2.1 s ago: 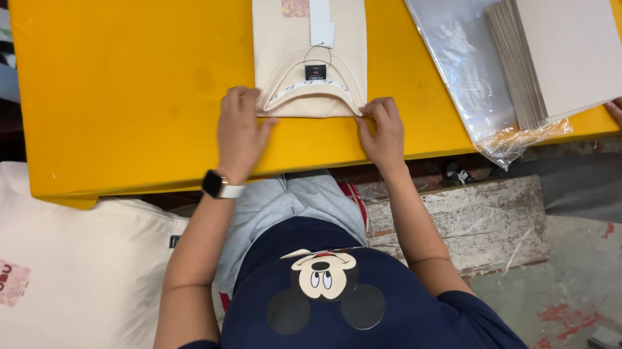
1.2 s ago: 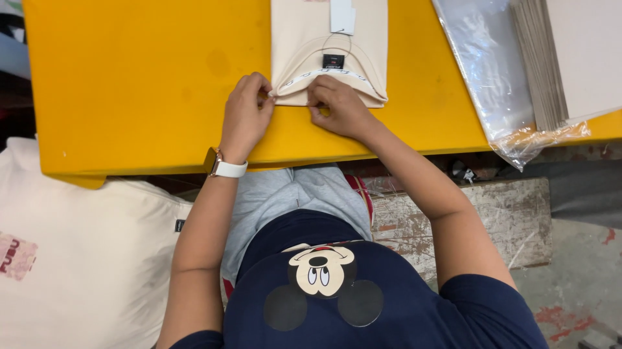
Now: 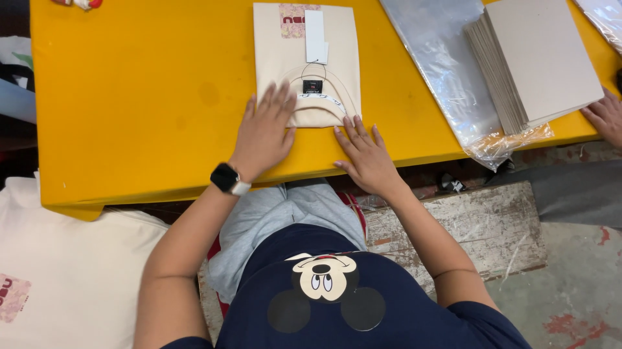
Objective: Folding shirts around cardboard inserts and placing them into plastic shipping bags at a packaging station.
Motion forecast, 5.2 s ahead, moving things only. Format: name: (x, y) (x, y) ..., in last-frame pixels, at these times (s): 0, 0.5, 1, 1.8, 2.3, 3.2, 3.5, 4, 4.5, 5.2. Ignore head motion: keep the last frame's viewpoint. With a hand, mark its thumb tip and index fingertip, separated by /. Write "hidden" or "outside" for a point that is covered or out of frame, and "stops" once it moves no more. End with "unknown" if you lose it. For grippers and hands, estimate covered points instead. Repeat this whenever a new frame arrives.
folded cream T-shirt with tags: (307, 65) (307, 65) (307, 59) (325, 94) (327, 102) stops
stack of white paper sheets: hidden hidden hidden hidden outside outside outside (220, 105) (223, 109) (207, 90)
left hand: (292, 128)/(292, 93) (306, 124)/(317, 103) (322, 119)/(334, 107) (362, 55)/(363, 28) outside outside outside (156, 109)/(142, 89) (195, 81)/(176, 54) (166, 101)/(144, 91)
right hand: (334, 161)/(335, 129) (402, 36)/(416, 18) (395, 17)/(398, 11) outside outside unknown

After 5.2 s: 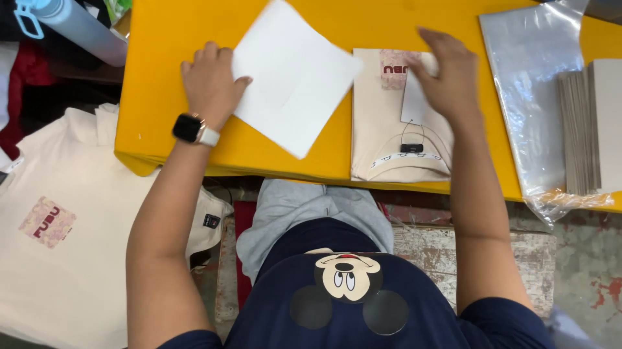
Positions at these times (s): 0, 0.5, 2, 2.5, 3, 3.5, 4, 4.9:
stack of white paper sheets: (292, 78) (283, 76) outside (313, 77) (320, 106) (321, 123) (317, 126) (315, 129)
left hand: (251, 79)/(232, 63) (223, 122)/(238, 88) outside (262, 50)/(261, 33) (259, 66)/(267, 64) (266, 80)/(267, 86) (258, 91)/(268, 85) (258, 85)/(265, 69)
right hand: (409, 61)/(420, 34) (435, 111)/(452, 106) (484, 112)/(512, 97) (352, 50)/(361, 39) (357, 45)/(351, 41) (355, 68)/(353, 70) (368, 85)/(348, 77) (310, 113)/(298, 77)

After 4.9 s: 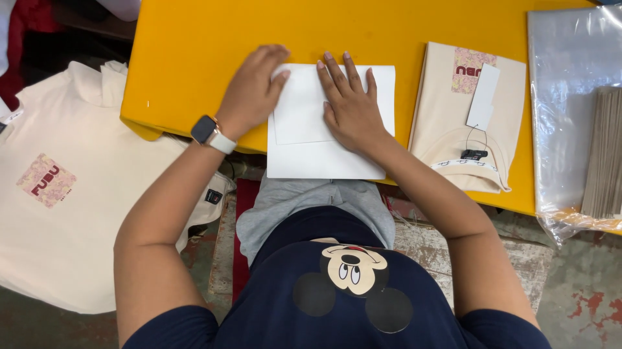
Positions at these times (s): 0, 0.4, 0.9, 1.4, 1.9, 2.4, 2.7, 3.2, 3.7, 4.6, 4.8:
stack of white paper sheets: (330, 121) (337, 92) (335, 85) (335, 92) (335, 91) (335, 91) (334, 91) (331, 91) (351, 101) (358, 96) (360, 98)
left hand: (276, 67)/(285, 49) (325, 154)/(324, 114) (334, 144)/(330, 110) (331, 144)/(323, 121) (326, 146)/(323, 120) (316, 74)/(309, 36) (313, 76)/(305, 38) (312, 76)/(302, 38) (299, 117)/(299, 92) (319, 107)/(317, 84) (319, 87)/(314, 73)
right hand: (327, 103)/(320, 63) (325, 61)/(312, 27) (325, 45)/(313, 22) (317, 76)/(311, 40) (315, 72)/(309, 35) (314, 73)/(309, 35) (313, 70)/(309, 33) (345, 50)/(349, 19) (358, 44)/(356, 11) (342, 55)/(351, 25) (345, 37)/(371, 9)

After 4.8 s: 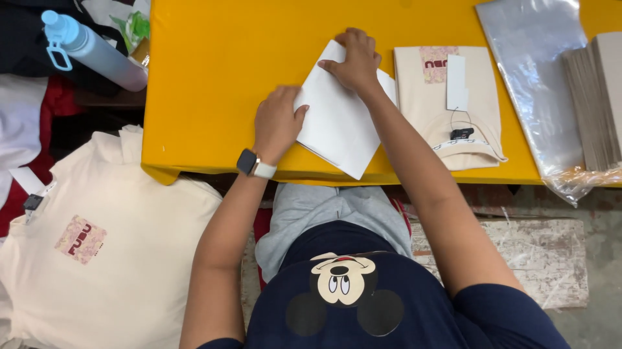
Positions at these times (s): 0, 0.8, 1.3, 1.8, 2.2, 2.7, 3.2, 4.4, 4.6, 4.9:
folded cream T-shirt with tags: (448, 108) (448, 108) (448, 108) (448, 108) (448, 108) (448, 108) (448, 108) (417, 84) (395, 92) (384, 91)
stack of white paper sheets: (345, 109) (380, 38) outside outside outside outside outside outside stops
single white paper sheet: hidden hidden hidden hidden hidden hidden outside (322, 67) stops
left hand: (306, 105)/(300, 95) (299, 54)/(296, 54) outside outside outside outside outside (335, 75)/(338, 56) (306, 66)/(304, 39) (306, 66)/(304, 40)
right hand: (321, 61)/(338, 35) (316, 27)/(319, 17) (469, 6)/outside (517, 118)/(530, 102) (513, 114)/(521, 102) (511, 114)/(516, 104) (518, 114)/(517, 110) (460, 76)/(461, 55) (430, 73)/(420, 51) (416, 66)/(402, 45)

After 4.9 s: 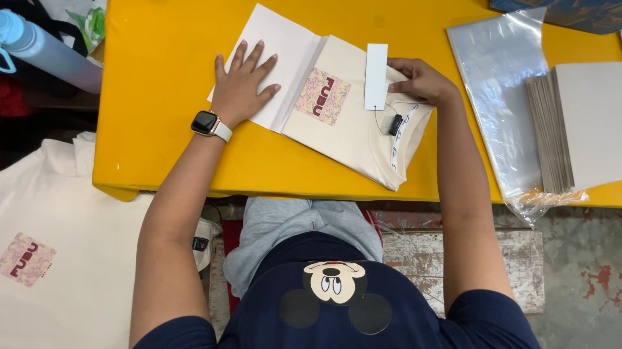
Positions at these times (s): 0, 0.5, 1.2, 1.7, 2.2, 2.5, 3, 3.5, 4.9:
folded cream T-shirt with tags: (357, 111) (359, 106) (351, 112) (360, 114) (352, 119) (345, 136) (340, 136) (339, 139) (348, 134)
single white paper sheet: (296, 82) (294, 83) (294, 83) (340, 93) (342, 94) (342, 105) (334, 108) (331, 112) (348, 104)
left hand: (277, 85)/(275, 57) (277, 86)/(274, 57) (255, 65)/(229, 48) (356, 139)/(366, 129) (324, 160)/(348, 153) (303, 165)/(329, 157) (321, 62)/(303, 72) (293, 93)/(289, 82) (321, 70)/(325, 46)
right hand: (388, 88)/(375, 66) (396, 86)/(385, 64) (370, 87)/(393, 99) (391, 98)/(395, 102) (419, 146)/(420, 132) (382, 157)/(391, 121) (361, 150)/(363, 118) (361, 153)/(360, 119) (360, 142)/(369, 114)

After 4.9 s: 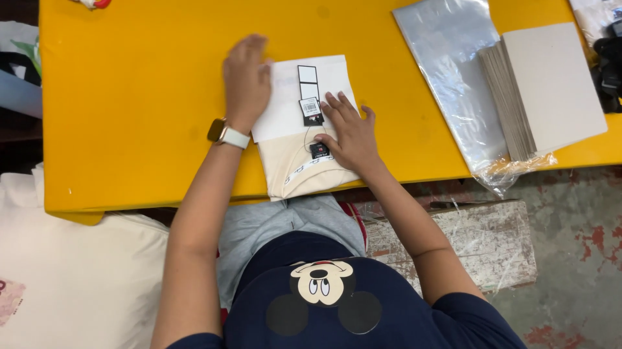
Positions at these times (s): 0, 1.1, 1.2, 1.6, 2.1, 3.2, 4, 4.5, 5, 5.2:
clear plastic bag: hidden hidden hidden hidden hidden hidden (462, 79) outside outside outside
left hand: (268, 68)/(267, 43) (292, 58)/(287, 59) (293, 60)/(287, 62) (294, 62)/(288, 63) (289, 64)/(287, 61) (294, 94)/(284, 64) (293, 91)/(282, 61) (293, 88)/(282, 58) (266, 70)/(271, 36) (275, 54)/(256, 19)
right hand: (316, 135)/(323, 106) (309, 47)/(315, 62) (307, 47)/(315, 61) (305, 48)/(317, 60) (284, 85)/(288, 55) (314, 126)/(317, 93) (429, 5)/(433, 14) outside (319, 39)/(312, 29) (297, 45)/(291, 24)

